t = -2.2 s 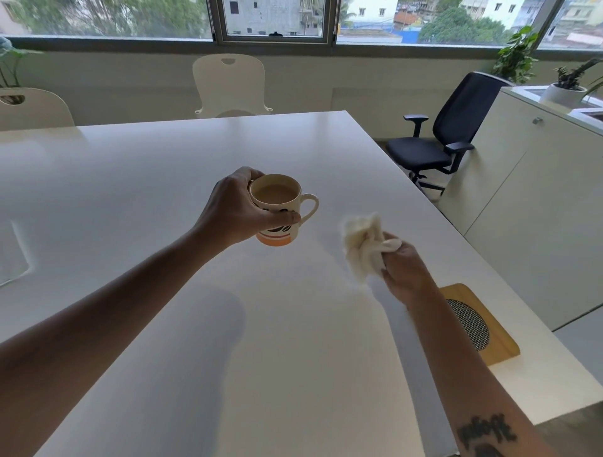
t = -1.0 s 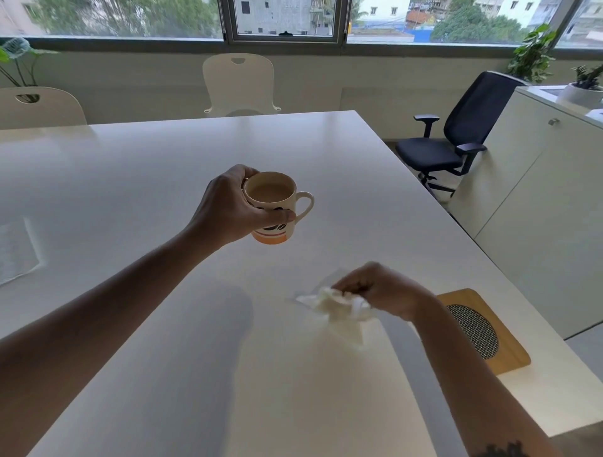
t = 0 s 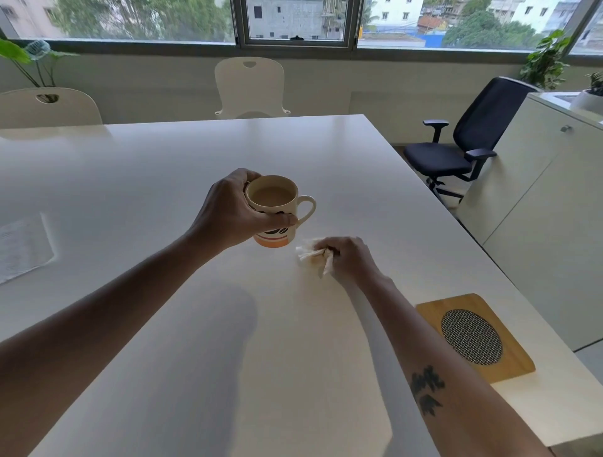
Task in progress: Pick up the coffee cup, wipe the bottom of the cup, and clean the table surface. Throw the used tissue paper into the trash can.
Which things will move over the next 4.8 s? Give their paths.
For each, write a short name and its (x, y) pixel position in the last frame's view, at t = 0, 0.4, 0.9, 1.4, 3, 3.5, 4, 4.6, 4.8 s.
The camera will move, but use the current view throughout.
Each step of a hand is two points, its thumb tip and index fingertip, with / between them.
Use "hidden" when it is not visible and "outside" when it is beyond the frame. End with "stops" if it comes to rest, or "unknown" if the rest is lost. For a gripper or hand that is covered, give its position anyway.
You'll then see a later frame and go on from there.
patterned coffee mug: (273, 210) (284, 218) (319, 238) (340, 253) (344, 262) stops
crumpled white tissue: (316, 256) (314, 328) (413, 346) (470, 383) outside (547, 443) (532, 435) hidden hidden
left hand: (292, 220)/(265, 182) (302, 227)/(276, 190) (340, 251)/(315, 215) (362, 268)/(337, 229) unknown
right hand: (330, 255)/(317, 248) (325, 325)/(307, 319) (422, 348)/(415, 334) (469, 399)/(472, 373) outside outside/(576, 452) outside outside (575, 337)/(568, 326)

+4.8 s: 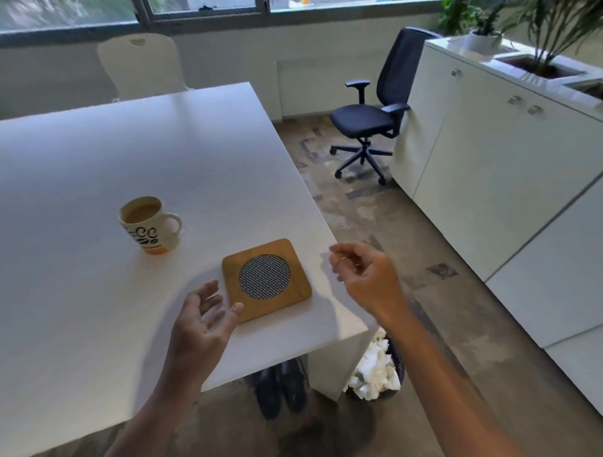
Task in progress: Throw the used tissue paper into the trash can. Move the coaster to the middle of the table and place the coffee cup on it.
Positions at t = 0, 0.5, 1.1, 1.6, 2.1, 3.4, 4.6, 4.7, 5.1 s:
patterned coffee mug: (149, 226) (149, 226) (149, 226) (149, 226) (149, 226) (149, 226) (154, 222) (154, 221) (119, 208)
square wooden coaster with mesh center: (265, 277) (265, 278) (218, 286) (71, 306) (4, 308) stops
left hand: (240, 310)/(217, 282) (236, 293)/(217, 276) (162, 295)/(154, 280) outside/(2, 302) outside outside (148, 233)/(141, 202) (147, 233)/(140, 201) (108, 219)/(101, 184)
right hand: (335, 259)/(333, 251) (296, 269)/(301, 258) (250, 288)/(252, 279) (108, 310)/(111, 299) (35, 311)/(39, 301) (97, 258)/(99, 251) (176, 217)/(168, 220) (176, 216)/(167, 220) (141, 200)/(134, 204)

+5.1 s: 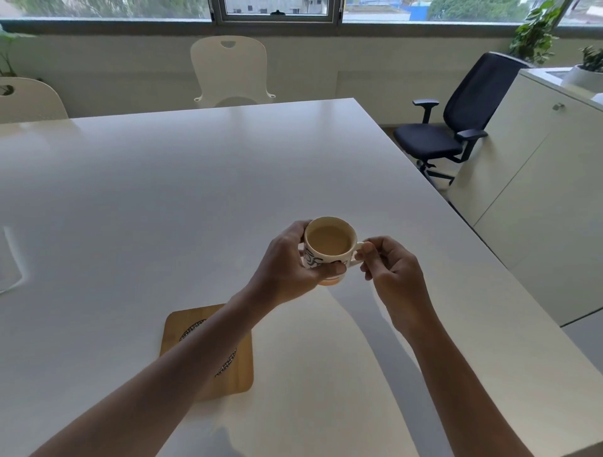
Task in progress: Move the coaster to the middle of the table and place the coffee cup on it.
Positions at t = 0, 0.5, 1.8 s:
patterned coffee mug: (330, 250) (241, 274) (195, 330)
left hand: (339, 267)/(320, 223) (252, 299)/(229, 246) (199, 363)/(177, 306)
right hand: (365, 247)/(359, 250) (283, 268)/(275, 273) (230, 322)/(219, 329)

